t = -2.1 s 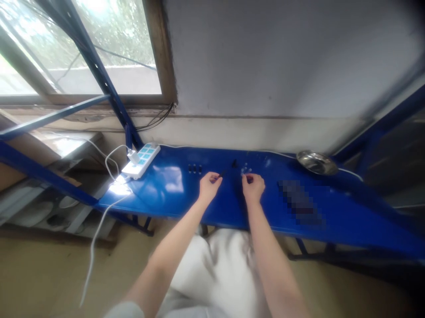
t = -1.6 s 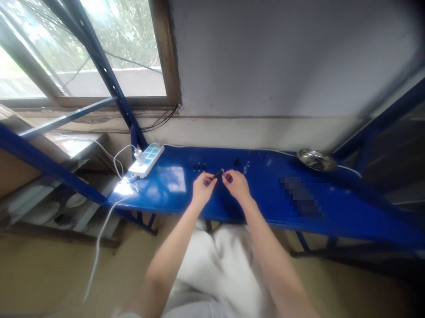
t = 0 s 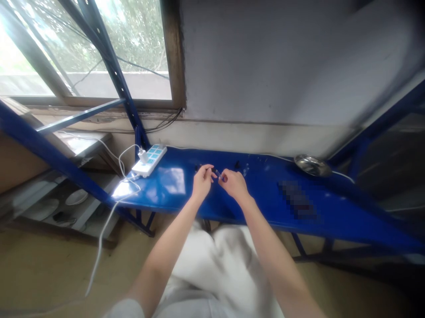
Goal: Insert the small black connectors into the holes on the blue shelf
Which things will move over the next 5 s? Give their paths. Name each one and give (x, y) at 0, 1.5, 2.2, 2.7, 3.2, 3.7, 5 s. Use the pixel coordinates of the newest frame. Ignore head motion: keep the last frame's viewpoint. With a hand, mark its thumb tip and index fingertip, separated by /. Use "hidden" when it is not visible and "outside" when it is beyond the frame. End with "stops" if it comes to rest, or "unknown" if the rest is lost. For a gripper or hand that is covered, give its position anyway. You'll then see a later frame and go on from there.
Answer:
left hand: (210, 170)/(214, 168) (219, 171)/(221, 169) (199, 177)/(203, 178) (199, 178)/(203, 179) (201, 178)/(204, 179) (231, 181)/(233, 180) (235, 174)/(240, 169)
right hand: (223, 179)/(223, 181) (220, 175)/(222, 178) (211, 173)/(211, 173) (210, 173)/(211, 172) (238, 176)/(237, 177) (244, 176)/(247, 176) (246, 176)/(245, 177)

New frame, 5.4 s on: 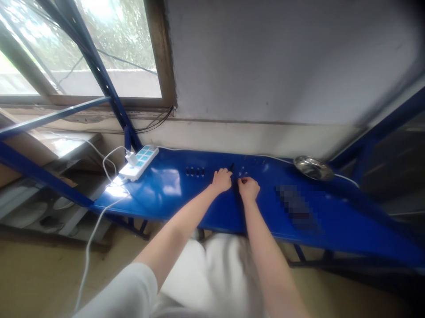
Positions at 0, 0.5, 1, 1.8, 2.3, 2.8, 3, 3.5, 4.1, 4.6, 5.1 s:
small black connector: (230, 170) hidden hidden (209, 174) (204, 177) (207, 177) (209, 177) (211, 176) (207, 173) stops
left hand: (229, 178)/(232, 175) (221, 184)/(225, 176) (223, 183)/(222, 179) (208, 172)/(206, 171) (206, 176)/(203, 174) (208, 178)/(207, 175) (210, 177)/(208, 174) (199, 180)/(200, 182) (196, 184)/(199, 189) stops
right hand: (241, 180)/(241, 180) (241, 180)/(241, 181) (240, 180)/(241, 182) (220, 177)/(221, 180) (221, 174)/(220, 176) (219, 174)/(218, 177) (217, 175)/(218, 179) (211, 178)/(213, 178) (208, 176)/(209, 176) (230, 176)/(231, 177) (237, 172)/(241, 172)

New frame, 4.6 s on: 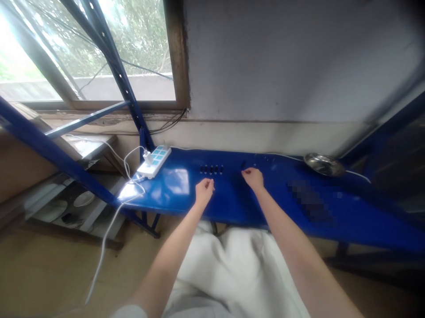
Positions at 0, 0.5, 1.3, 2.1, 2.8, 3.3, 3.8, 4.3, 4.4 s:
small black connector: (244, 164) (244, 164) (245, 162) (233, 174) (233, 173) (233, 171) (236, 176) stops
left hand: (213, 181)/(214, 185) (213, 181)/(215, 185) (213, 181)/(214, 184) (227, 175)/(235, 170) (229, 172)/(231, 169) (230, 172)/(232, 169) (233, 177)/(235, 174) stops
right hand: (243, 173)/(243, 174) (249, 169)/(252, 170) (242, 163)/(241, 164) (231, 180)/(227, 176) (239, 176)/(237, 171) (239, 176)/(237, 170) (237, 178)/(238, 169) (237, 178)/(237, 174) (237, 177)/(237, 174)

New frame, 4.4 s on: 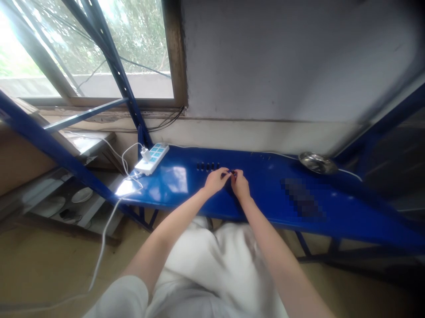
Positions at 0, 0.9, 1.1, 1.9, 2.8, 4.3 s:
small black connector: (232, 173) (222, 167) stops
left hand: (228, 175)/(229, 171) (209, 175)/(211, 177) (208, 175)/(211, 177) (209, 177)/(211, 179) stops
right hand: (233, 175)/(233, 172) (221, 170)/(222, 170) (221, 171)/(222, 170) (232, 176)/(231, 176) (232, 176)/(231, 177) (223, 171)/(223, 172)

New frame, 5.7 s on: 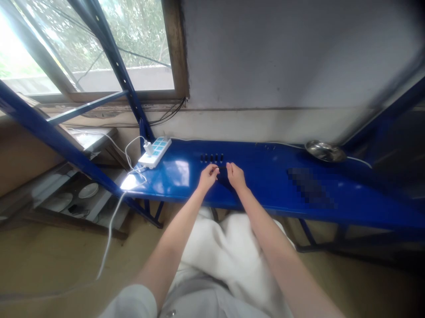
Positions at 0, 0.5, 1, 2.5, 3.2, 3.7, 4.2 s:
small black connector: (222, 168) (221, 168) (223, 168) (217, 170) (217, 171) (235, 161) (241, 151)
right hand: (228, 165)/(228, 173) (226, 166)/(228, 175) (229, 165)/(228, 173) (219, 171)/(217, 172) (217, 173)/(215, 173) (234, 160)/(234, 162) (240, 152)/(240, 153)

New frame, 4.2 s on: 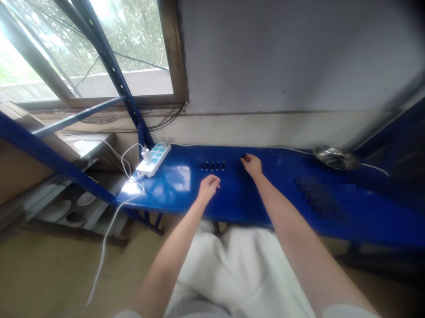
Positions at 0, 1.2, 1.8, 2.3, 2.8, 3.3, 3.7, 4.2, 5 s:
small black connector: (224, 166) (224, 166) (224, 166) (223, 167) (222, 176) (221, 178) (223, 180) stops
left hand: (219, 180)/(220, 183) (219, 180)/(220, 184) (218, 180)/(220, 184) (218, 181)/(219, 184) (220, 180)/(220, 172) (216, 179)/(219, 175) (219, 179)/(221, 177) (221, 180)/(222, 179) (218, 175)/(220, 184)
right hand: (242, 159)/(243, 160) (243, 163)/(244, 160) (226, 172)/(226, 169) (223, 169)/(224, 170) (224, 178)/(224, 178) (230, 177)/(225, 176) (230, 175)/(230, 181) (233, 175)/(231, 179) (232, 175)/(228, 177)

